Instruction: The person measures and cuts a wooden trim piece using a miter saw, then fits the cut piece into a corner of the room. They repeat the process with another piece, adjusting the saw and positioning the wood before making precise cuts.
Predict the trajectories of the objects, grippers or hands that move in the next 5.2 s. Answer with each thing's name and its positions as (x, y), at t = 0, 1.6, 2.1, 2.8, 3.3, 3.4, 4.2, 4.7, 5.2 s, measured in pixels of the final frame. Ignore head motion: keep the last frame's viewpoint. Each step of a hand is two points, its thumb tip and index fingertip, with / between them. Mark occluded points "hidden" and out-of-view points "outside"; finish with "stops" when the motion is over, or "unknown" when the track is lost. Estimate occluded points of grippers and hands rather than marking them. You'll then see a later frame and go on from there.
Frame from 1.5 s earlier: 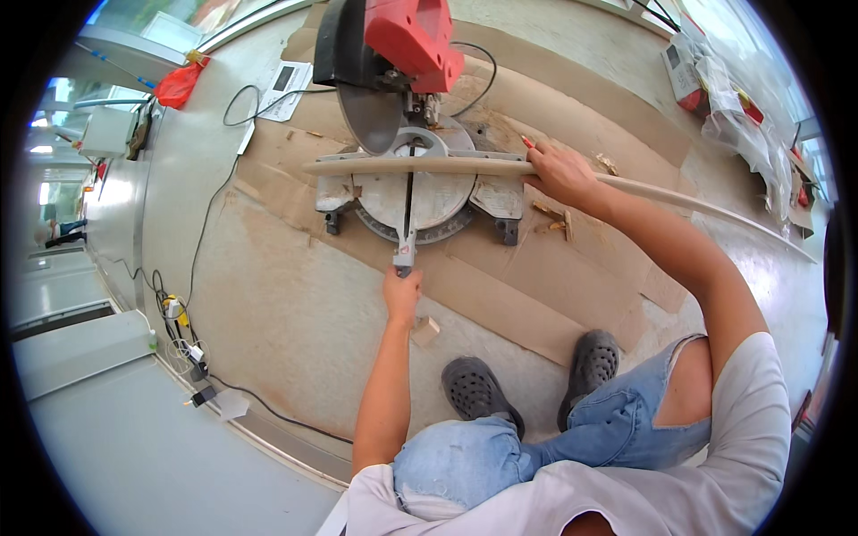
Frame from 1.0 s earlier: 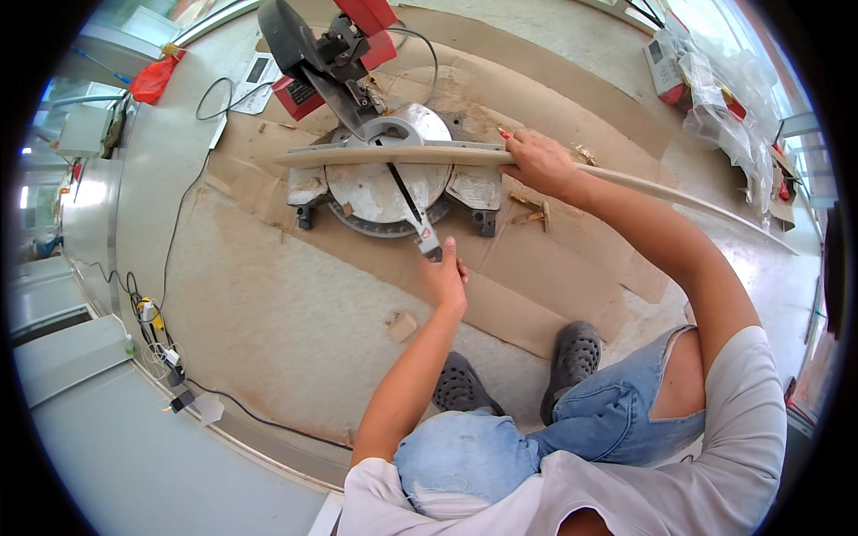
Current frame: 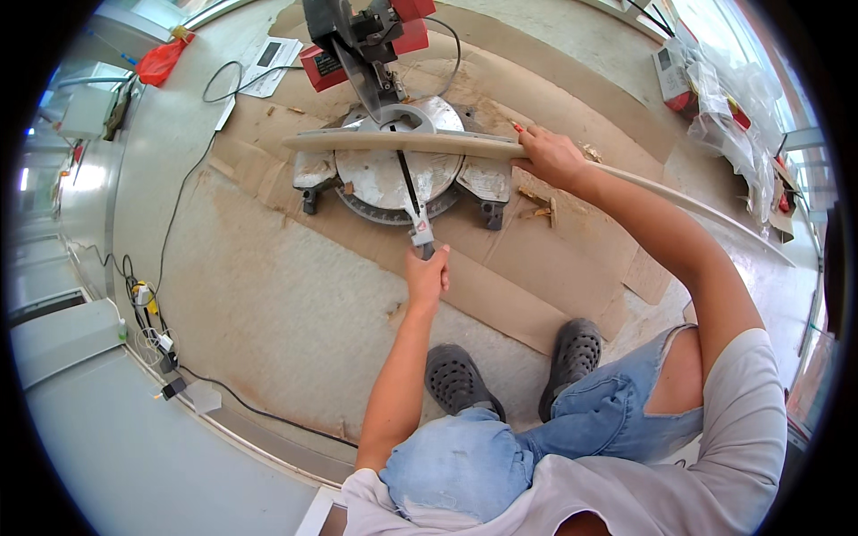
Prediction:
red miter saw: (391, 123) (394, 112) (394, 112) (394, 112) (394, 112) (394, 112) (391, 107) (403, 110) (417, 115)
red pencil: (517, 127) (509, 121) (512, 123) (496, 127) (488, 130) stops
left hand: (444, 245)/(435, 252) (338, 146)/(330, 132) (341, 145)/(333, 135) (337, 150)/(329, 137) (330, 149)/(323, 138) (328, 149)/(323, 138) outside outside outside
right hand: (518, 163)/(525, 141) (510, 164)/(518, 143) (512, 162)/(519, 141) (503, 165)/(510, 147) (493, 162)/(499, 147) (493, 163)/(498, 147) (488, 163)/(490, 147) stops

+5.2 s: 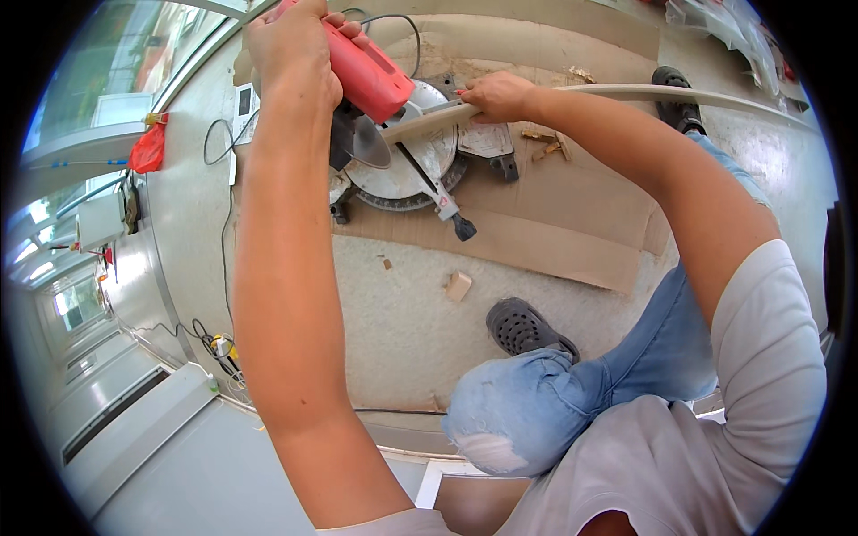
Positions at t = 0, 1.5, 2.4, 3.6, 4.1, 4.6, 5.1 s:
red miter saw: (382, 121) (416, 125) (358, 108) (369, 124) stops
long wooden trim board: (563, 92) (607, 91) (583, 94) (608, 89) (588, 85) (566, 107) (727, 153)
short wooden trim piece: hidden hidden (322, 161) (415, 260) (475, 279) (474, 344) (507, 437)
red pencil: (461, 92) (456, 92) (459, 94) (475, 81) (466, 79) hidden hidden
left hand: (325, 8)/(320, 8) (428, 115)/(383, 91) outside (410, 287)/(394, 280) (475, 288)/(467, 280) (491, 326)/(486, 325) (526, 464)/(488, 452)
right hand: (476, 120)/(473, 102) (476, 123)/(472, 108) (477, 123)/(473, 107) (489, 111)/(473, 85) (484, 113)/(479, 87) (573, 124)/(561, 102) (710, 164)/(702, 136)

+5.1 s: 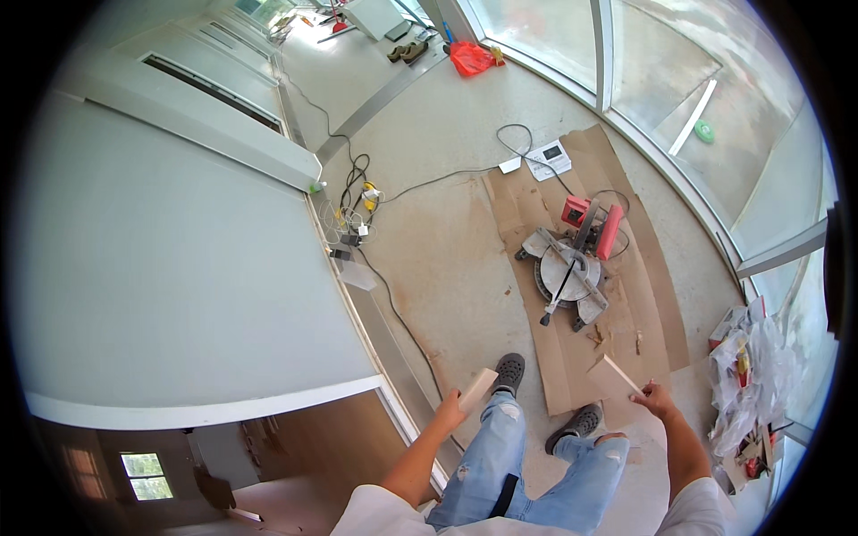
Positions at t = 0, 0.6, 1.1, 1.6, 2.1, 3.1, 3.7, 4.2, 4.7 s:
long wooden trim board: (641, 409) (630, 464) (588, 474) (520, 476) hidden hidden hidden hidden hidden
short wooden trim piece: (472, 395) (464, 491) outside outside (213, 511) (229, 484) (202, 497) (201, 515) (198, 518)
red pencil: hidden hidden hidden (536, 472) (394, 415) hidden hidden hidden hidden
left hand: (467, 411)/(459, 392) (468, 518)/(460, 497) outside/(334, 532) outside/(216, 531) (218, 526)/(207, 518) (243, 491)/(249, 490) (211, 520)/(209, 522) (204, 525)/(201, 528) (202, 528)/(199, 530)
right hand: (629, 400)/(642, 397) (635, 462)/(639, 457) (588, 470)/(602, 475) (523, 484)/(541, 482) (400, 437)/(405, 425) (236, 487)/(244, 484) (197, 492)/(205, 494) (195, 510)/(202, 511) (192, 513)/(199, 515)

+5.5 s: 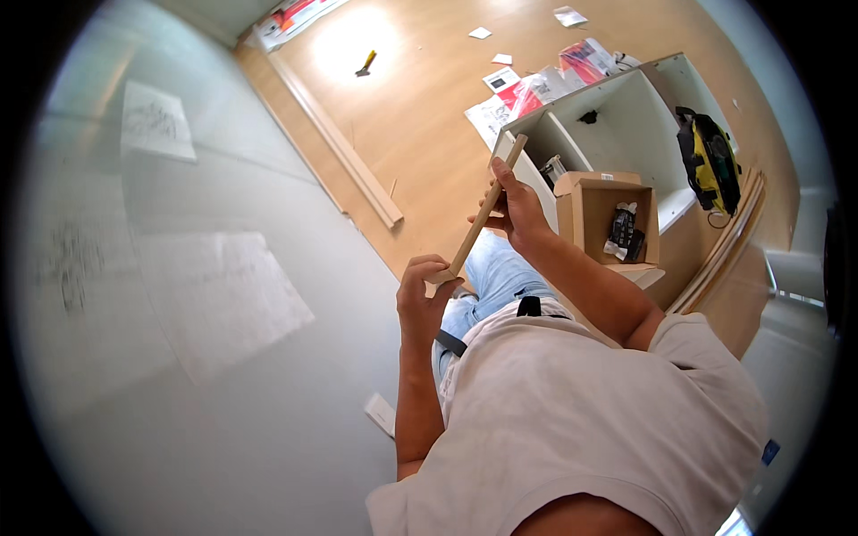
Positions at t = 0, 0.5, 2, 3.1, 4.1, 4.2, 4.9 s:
short wooden trim piece: (488, 205) (418, 76) outside outside (253, 49) stops
small wooden trim block: (440, 276) (374, 115) outside outside (249, 59) stops
red pencil: hidden hidden outside outside (256, 36) (257, 35) (250, 44)
left hand: (460, 282)/(443, 269) (391, 118)/(377, 104) outside outside (251, 56)/(249, 58) stops
right hand: (498, 163)/(493, 188) (421, 47)/(420, 68) outside outside (256, 40)/(257, 40) (257, 41)/(257, 40) (247, 49)/(248, 47)

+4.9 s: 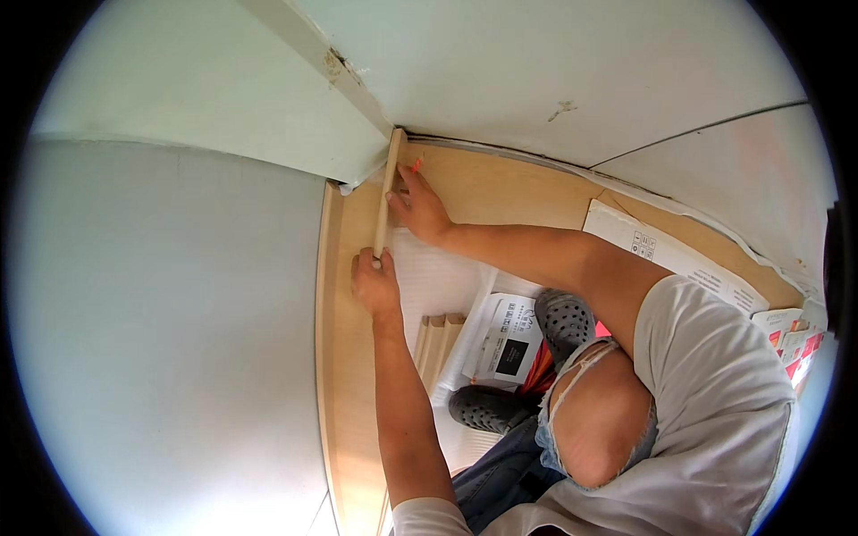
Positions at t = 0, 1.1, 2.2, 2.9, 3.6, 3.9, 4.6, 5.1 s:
short wooden trim piece: (389, 192) (386, 184) (390, 167) (394, 165) (395, 166) (406, 168) (452, 189) (463, 190)
small wooden trim block: (375, 264) (349, 249) (350, 198) (349, 199) (371, 223) (377, 240) (359, 213) (343, 197)
left hand: (384, 251)/(373, 255) (358, 241)/(347, 232) (363, 183)/(341, 187) (362, 182)/(344, 185) (390, 206)/(364, 211) (388, 236)/(368, 229) (370, 216)/(346, 213) (357, 201)/(344, 208)
right hand: (390, 197)/(402, 167) (426, 200)/(423, 192) (436, 154)/(438, 150) (445, 151)/(438, 140) (450, 150)/(444, 139) (460, 153)/(452, 142) (501, 170)/(493, 157) (510, 175)/(505, 163)

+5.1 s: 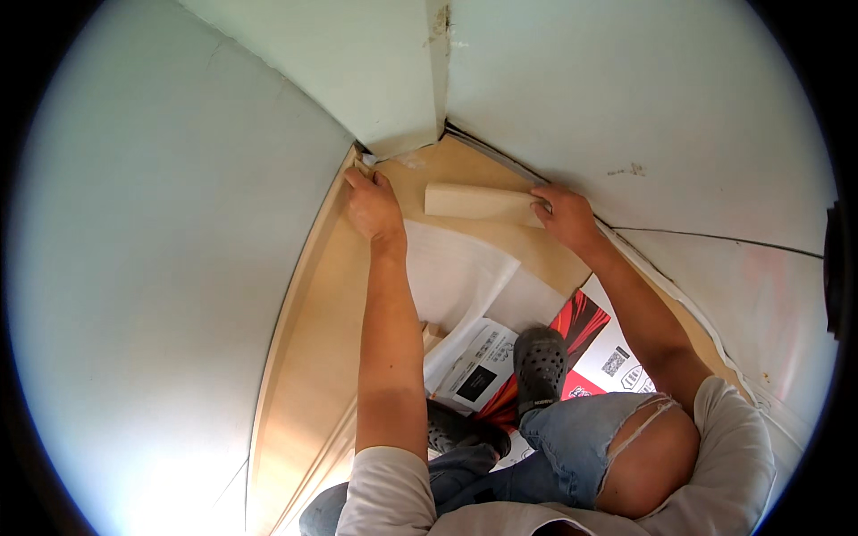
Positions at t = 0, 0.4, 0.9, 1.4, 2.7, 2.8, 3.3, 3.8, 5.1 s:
short wooden trim piece: (485, 204) (485, 204) (463, 173) (439, 156) (433, 157) (433, 158) (434, 156) (433, 156) (426, 156)
left hand: (375, 175)/(359, 177) (378, 161)/(364, 166) (378, 158)/(368, 166) (379, 166)/(369, 164) (386, 162)/(371, 161) (386, 162)/(371, 162) (389, 166)/(373, 164) (402, 165)/(372, 164) (398, 165)/(375, 171)
right hand: (537, 207)/(536, 193) (535, 208)/(535, 196) (519, 183)/(519, 170) (495, 161)/(495, 149) (493, 156)/(489, 143) (492, 158)/(488, 144) (493, 158)/(491, 145) (493, 158)/(489, 145) (480, 158)/(471, 145)

